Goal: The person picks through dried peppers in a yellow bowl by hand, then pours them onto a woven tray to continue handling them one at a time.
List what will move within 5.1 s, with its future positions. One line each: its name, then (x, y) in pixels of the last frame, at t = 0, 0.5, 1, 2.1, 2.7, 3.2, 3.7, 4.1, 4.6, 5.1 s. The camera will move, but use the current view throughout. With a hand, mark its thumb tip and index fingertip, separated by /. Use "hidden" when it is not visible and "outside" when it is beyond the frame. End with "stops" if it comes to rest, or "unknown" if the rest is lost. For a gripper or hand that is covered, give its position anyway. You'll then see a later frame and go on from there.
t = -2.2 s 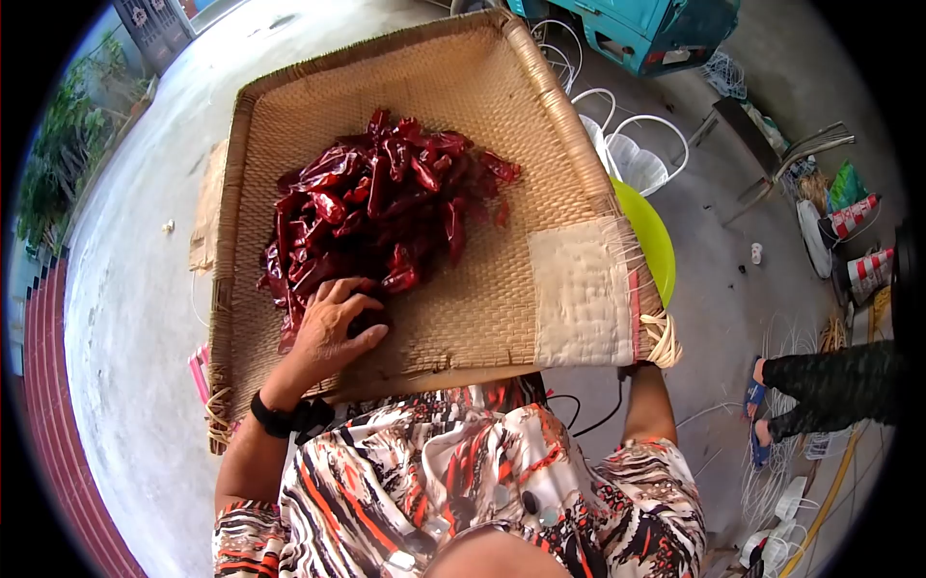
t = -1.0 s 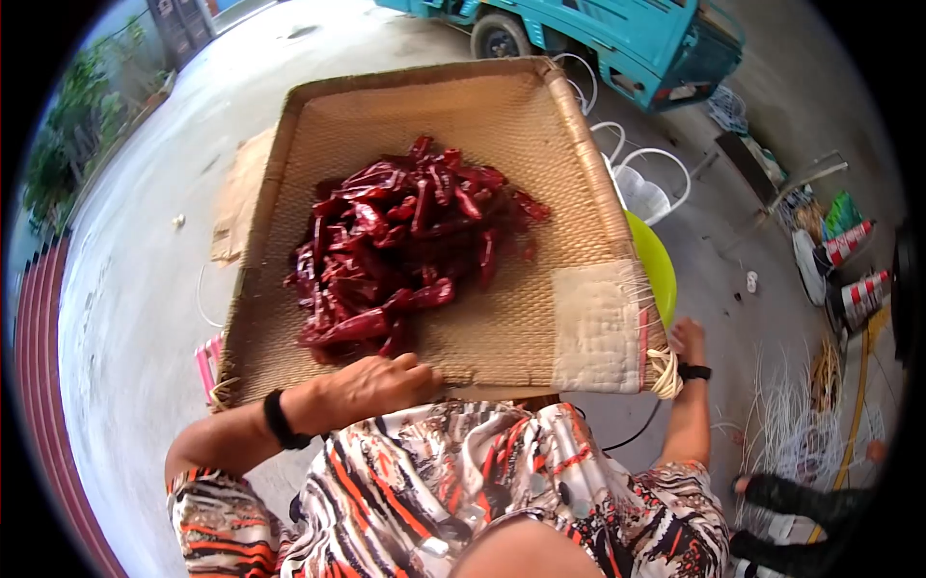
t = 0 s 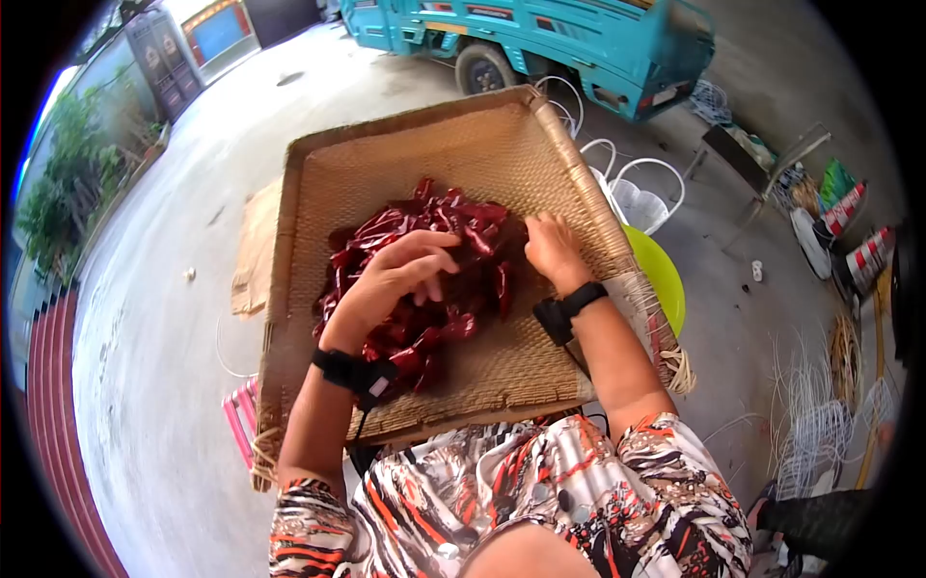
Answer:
dried red pepper: hidden (453, 242) (570, 183) hidden hidden hidden hidden hidden hidden hidden
dried red pepper: hidden hidden hidden (474, 234) (447, 275) (490, 213) hidden hidden hidden hidden
dried red pepper: hidden hidden hidden hidden hidden hidden hidden (474, 241) (462, 225) (434, 272)
left hand: (439, 258)/(455, 246) (425, 263)/(429, 244) (435, 283)/(443, 276) (437, 292)/(444, 286) (420, 280)/(433, 277) (428, 285)/(444, 286) (429, 291)/(443, 287) (430, 291)/(443, 286) (428, 289)/(441, 282) (417, 275)/(424, 274)
right hand: (535, 236)/(533, 226) (478, 244)/(464, 234) (578, 183)/(568, 178) (482, 251)/(490, 233) (479, 269)/(469, 263) (529, 213)/(517, 212) (641, 200)/(629, 188) (476, 253)/(472, 229) (489, 233)/(487, 227) (463, 274)/(459, 262)

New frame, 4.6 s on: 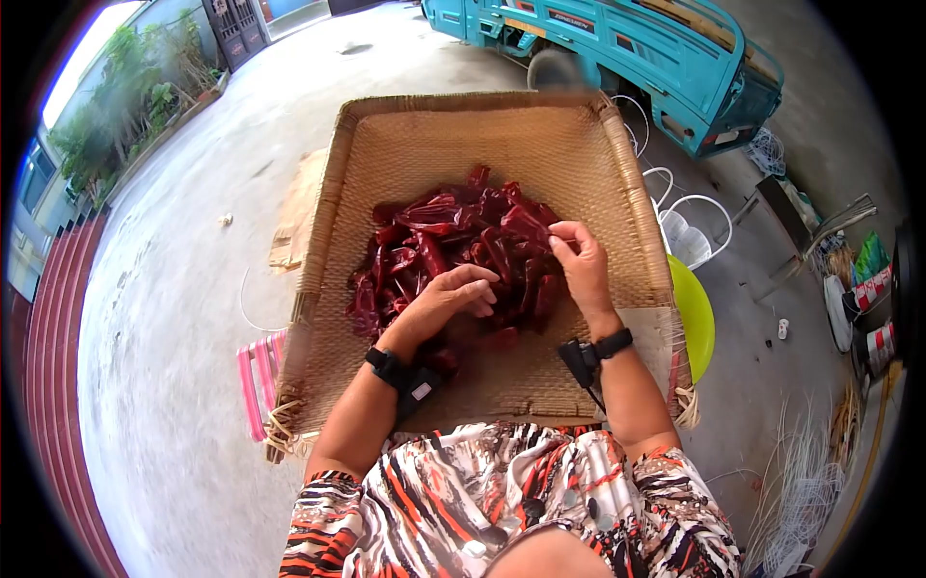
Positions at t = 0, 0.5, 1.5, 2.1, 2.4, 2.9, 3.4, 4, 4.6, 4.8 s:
dried red pepper: (527, 225) (492, 267) (713, 265) hidden hidden hidden hidden hidden hidden hidden
pale orange-red dried pepper: hidden hidden hidden hidden (532, 246) (502, 253) (515, 244) hidden hidden hidden
small dried red pepper piece: hidden hidden hidden hidden hidden hidden hidden (555, 363) (514, 303) (507, 303)
left hand: (483, 282)/(496, 278) (475, 267)/(481, 266) (478, 275)/(489, 270) (477, 275)/(489, 269) (477, 276)/(488, 270) (465, 260)/(489, 269) (476, 269)/(489, 276) (482, 279)/(493, 277) (502, 312)/(504, 301) (499, 307)/(501, 308)
right hand: (552, 239)/(550, 232) (522, 274)/(519, 262) (711, 247)/(705, 229) (547, 249)/(539, 230) (555, 239)/(552, 230) (528, 253)/(523, 239) (536, 248)/(529, 238) (633, 260)/(636, 256) (528, 310)/(536, 300) (518, 311)/(524, 301)

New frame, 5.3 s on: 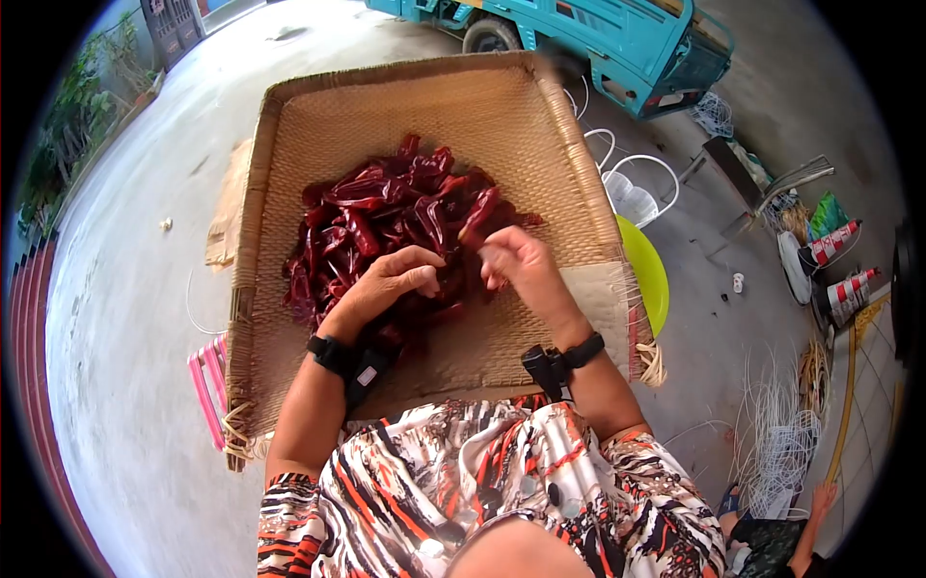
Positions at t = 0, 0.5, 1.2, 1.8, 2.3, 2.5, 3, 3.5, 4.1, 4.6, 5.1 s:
dried red pepper: hidden (490, 271) (475, 263) (452, 282) (637, 209) hidden hidden hidden hidden hidden hidden
dried red pepper: hidden (479, 209) (479, 209) (479, 209) (479, 209) (479, 209) (472, 209) (447, 234) (444, 250) (647, 205) hidden
left hand: (434, 271)/(442, 268) (434, 276)/(442, 270) (440, 278)/(446, 268) (436, 274)/(443, 273) (432, 271)/(440, 268) (432, 271)/(441, 268) (432, 272)/(442, 268) (424, 260)/(429, 262) stops
right hand: (485, 250)/(483, 252) (618, 210)/(602, 205) (496, 263)/(496, 252) (465, 285)/(462, 273) (646, 220)/(616, 206) (590, 206)/(571, 201) (480, 224)/(462, 210) (462, 225)/(461, 213) (471, 228)/(466, 231) (637, 195)/(627, 185) (439, 257)/(433, 238)

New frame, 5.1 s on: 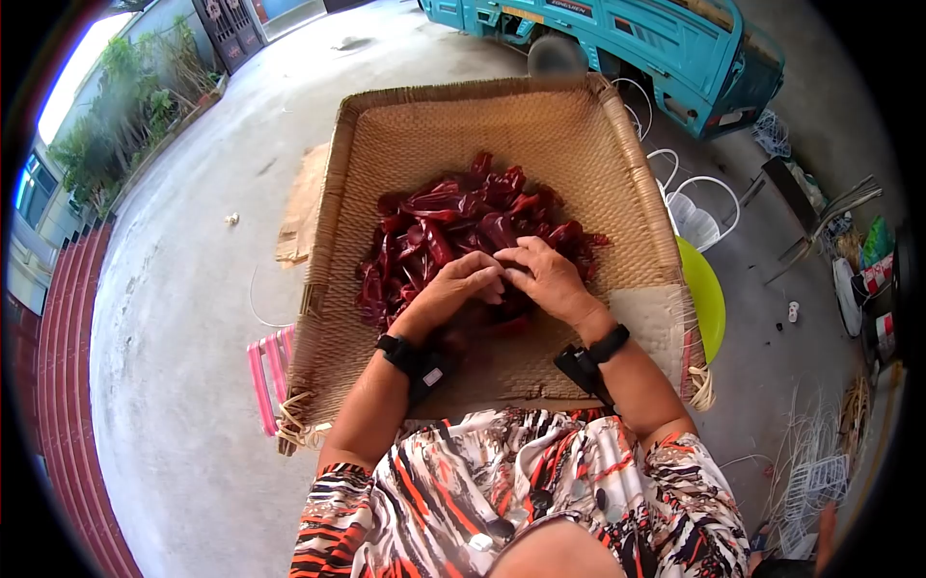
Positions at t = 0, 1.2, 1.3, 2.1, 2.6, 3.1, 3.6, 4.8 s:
dried red pepper: hidden (621, 187) (671, 192) hidden hidden hidden hidden hidden
dried red pepper: hidden hidden hidden (532, 266) (525, 263) (515, 273) (689, 189) hidden
dried red pepper: hidden hidden hidden hidden hidden hidden (504, 256) (516, 274)
right hand: (511, 270)/(505, 252) (617, 212)/(606, 205) (657, 209)/(642, 203) (544, 275)/(533, 247) (533, 271)/(519, 252) (534, 258)/(527, 257) (682, 212)/(668, 198) (544, 261)/(541, 254)

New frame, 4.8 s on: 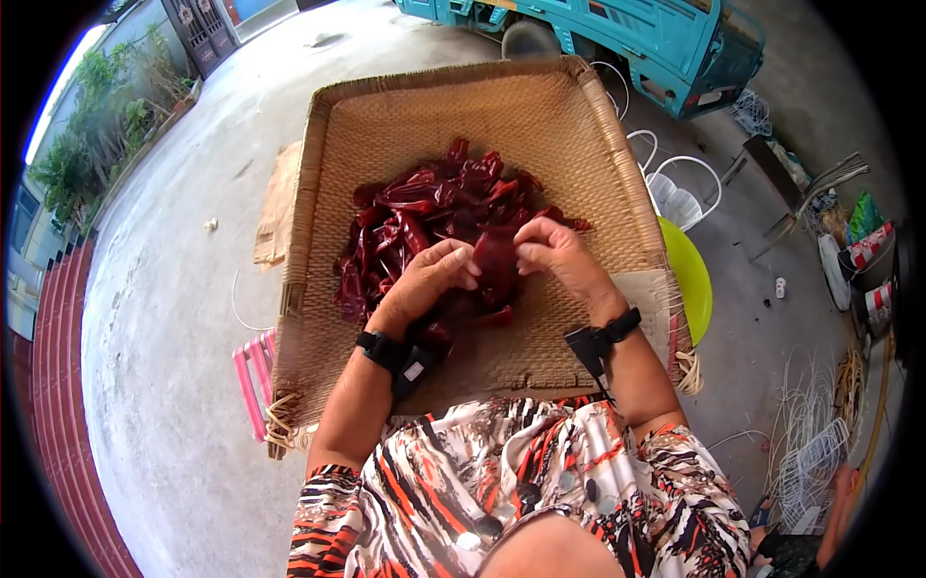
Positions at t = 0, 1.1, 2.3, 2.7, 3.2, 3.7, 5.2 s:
dried red pepper: hidden (532, 232) (489, 270) (638, 163) hidden hidden hidden
left hand: (466, 253)/(477, 258) (469, 259)/(478, 256) (478, 274)/(479, 277) (474, 264)/(482, 264) stops
right hand: (523, 246)/(519, 240) (548, 235)/(539, 209) (504, 255)/(498, 254) (638, 192)/(628, 186) (582, 219)/(585, 204) (559, 224)/(559, 219) (591, 192)/(587, 184)

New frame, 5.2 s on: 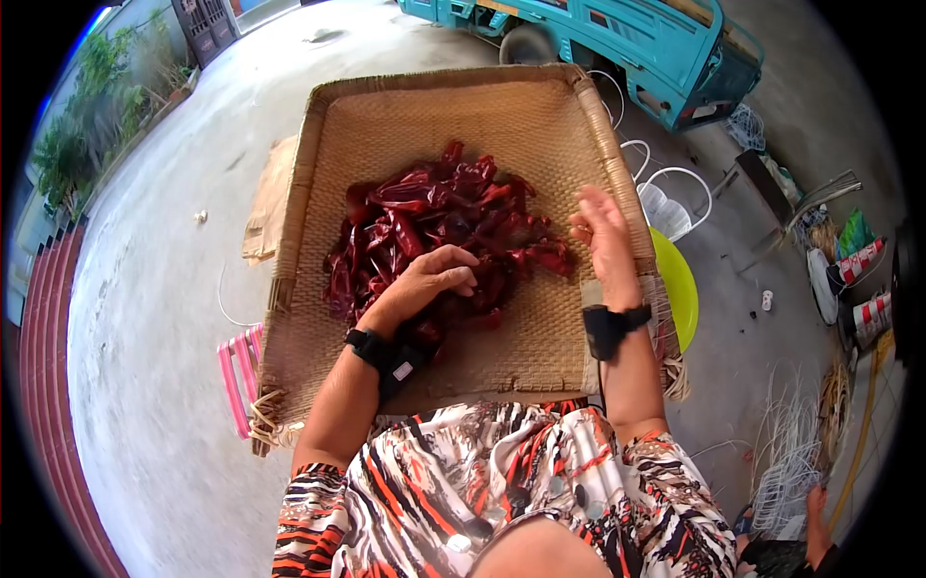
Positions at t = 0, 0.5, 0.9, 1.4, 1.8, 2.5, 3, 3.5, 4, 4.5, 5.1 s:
small dried red pepper piece: hidden (545, 231) (485, 265) (477, 268) (562, 202) hidden hidden hidden hidden hidden hidden
dried red pepper: hidden hidden hidden hidden hidden hidden (531, 266) (524, 256) (486, 264) (480, 254) (560, 198)
left hand: (470, 269)/(476, 265) (469, 270)/(475, 265) (474, 272)/(479, 264) (466, 265)/(471, 271) (467, 268)/(474, 266) (466, 267)/(474, 265) (467, 270)/(474, 267) (470, 272)/(476, 268) (474, 280)/(475, 286) (472, 274)/(473, 265) (468, 270)/(478, 265)
right hand: (584, 200)/(580, 191) (536, 236)/(540, 221) (493, 271)/(486, 253) (490, 269)/(483, 259) (580, 207)/(569, 197) (538, 267)/(542, 243) (534, 267)/(541, 253) (527, 255)/(525, 241) (494, 256)/(492, 242) (493, 251)/(495, 240) (574, 206)/(565, 201)

